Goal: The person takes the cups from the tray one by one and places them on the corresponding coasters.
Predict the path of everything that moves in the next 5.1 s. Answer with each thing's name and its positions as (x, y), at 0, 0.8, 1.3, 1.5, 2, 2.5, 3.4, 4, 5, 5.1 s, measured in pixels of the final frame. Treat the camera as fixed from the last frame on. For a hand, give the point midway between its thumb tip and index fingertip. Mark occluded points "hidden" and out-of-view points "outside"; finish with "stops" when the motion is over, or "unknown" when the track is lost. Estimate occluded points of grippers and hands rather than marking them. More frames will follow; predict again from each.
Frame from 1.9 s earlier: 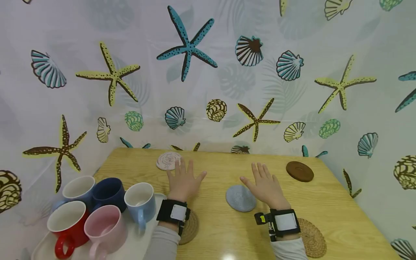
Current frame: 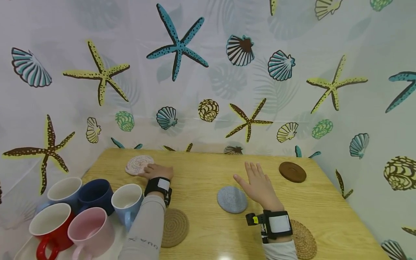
white and pink patterned coaster: (139, 165) (125, 166) stops
tan rope coaster: (172, 227) (172, 227) (172, 227) (172, 227) (170, 226) (172, 213) (170, 178) (162, 168) stops
left hand: (165, 163) (156, 160) (184, 146) (193, 158) (191, 221) (192, 220) (189, 177) (179, 164) (193, 183) (191, 188)

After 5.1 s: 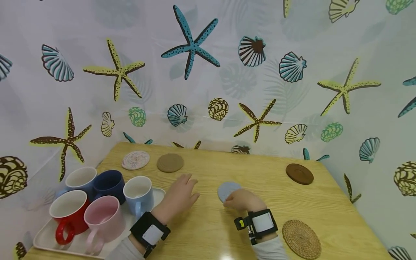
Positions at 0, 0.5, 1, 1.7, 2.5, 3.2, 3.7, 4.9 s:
light blue coaster: (232, 194) (213, 180) (203, 170) stops
woven rattan coaster: (302, 239) (302, 239) (302, 239) (302, 239) (302, 239) (275, 217) (254, 193) (240, 175)
left hand: (199, 184) (193, 193) (189, 195) (187, 199) (184, 203) (184, 205) stops
right hand: (225, 200) (207, 187) (197, 177) (218, 173) (296, 233) (270, 218) (250, 194) (251, 169)

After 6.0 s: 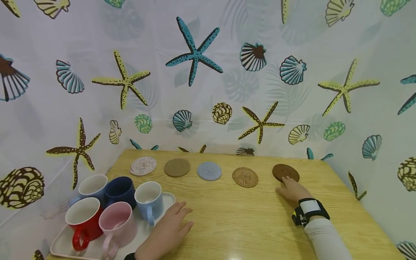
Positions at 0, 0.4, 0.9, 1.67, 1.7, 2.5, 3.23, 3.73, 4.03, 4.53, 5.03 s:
dark brown wooden coaster: (286, 174) (279, 178) stops
white tray: (117, 226) (117, 226) (117, 226) (117, 226) (117, 226) (119, 227) (122, 227) (150, 230) (170, 234) (200, 236) (224, 234)
periwinkle mug with white interior: (94, 189) (94, 189) (94, 189) (94, 189) (94, 189) (94, 189) (96, 191) (122, 196) (141, 199) (169, 203) (193, 200)
red mug: (84, 219) (84, 219) (84, 219) (84, 219) (84, 219) (84, 219) (89, 220) (120, 226) (142, 230) (173, 234) (200, 230)
navy mug: (120, 192) (120, 192) (120, 192) (120, 192) (120, 192) (120, 192) (123, 192) (149, 197) (169, 200) (196, 203) (220, 201)
light blue mug with white interior: (149, 199) (149, 199) (149, 199) (149, 199) (149, 199) (149, 199) (152, 200) (180, 203) (201, 207) (228, 210) (252, 208)
pink mug: (118, 223) (118, 223) (118, 223) (118, 223) (118, 223) (118, 223) (121, 224) (154, 229) (176, 233) (209, 237) (235, 233)
left hand: (195, 212) (193, 214) (193, 214) (191, 215) (191, 214) (109, 174) (85, 183) (105, 193) (125, 215) (155, 219) unknown
right hand: (277, 180) (272, 187) (253, 186) (237, 180) (236, 180) (176, 219) (176, 220) (203, 224) (222, 228) (248, 230) (270, 229)

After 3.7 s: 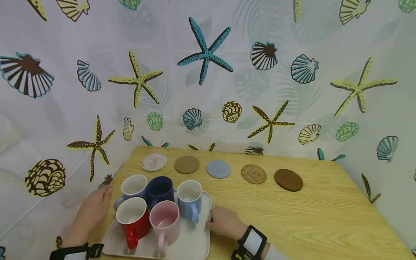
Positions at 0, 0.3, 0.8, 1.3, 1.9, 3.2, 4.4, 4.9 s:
white tray: (161, 223) (180, 228) (209, 231) (233, 231) (237, 229) stops
periwinkle mug with white interior: (135, 189) (153, 193) (179, 198) (203, 196) (207, 195) (169, 159) (153, 154) (153, 154)
red mug: (133, 218) (153, 223) (183, 228) (209, 226) (214, 225) stops
navy mug: (161, 191) (179, 196) (205, 199) (228, 198) (233, 198) stops
light blue mug with white interior: (190, 199) (210, 203) (237, 207) (261, 206) (264, 206) stops
pink mug: (165, 222) (186, 228) (218, 232) (243, 230) (248, 230) stops
left hand: (119, 186) (137, 208) (165, 213) unknown
right hand: (212, 220) (230, 225) (257, 228) (279, 228) stops

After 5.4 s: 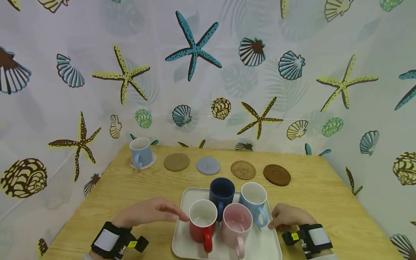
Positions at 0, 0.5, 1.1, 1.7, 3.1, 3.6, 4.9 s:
red mug: (203, 220) (203, 220) (202, 218) (192, 194) (175, 154) stops
left hand: (183, 211) (203, 241) (193, 223) (180, 193) (177, 158) (195, 174) (217, 200)

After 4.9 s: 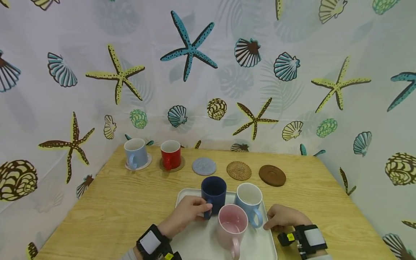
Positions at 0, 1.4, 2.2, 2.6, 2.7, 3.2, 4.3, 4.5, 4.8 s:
navy mug: (213, 194) (204, 157) stops
light blue mug with white interior: (248, 201) (248, 201) (248, 201) (248, 201) (248, 201) (248, 201) (249, 178) (247, 168) (245, 161)
left hand: (212, 201) (208, 163) (186, 185) (181, 203) stops
right hand: (265, 223) (266, 222) (266, 222) (266, 221) (267, 219) (257, 210) (256, 187) (252, 175) (246, 166)

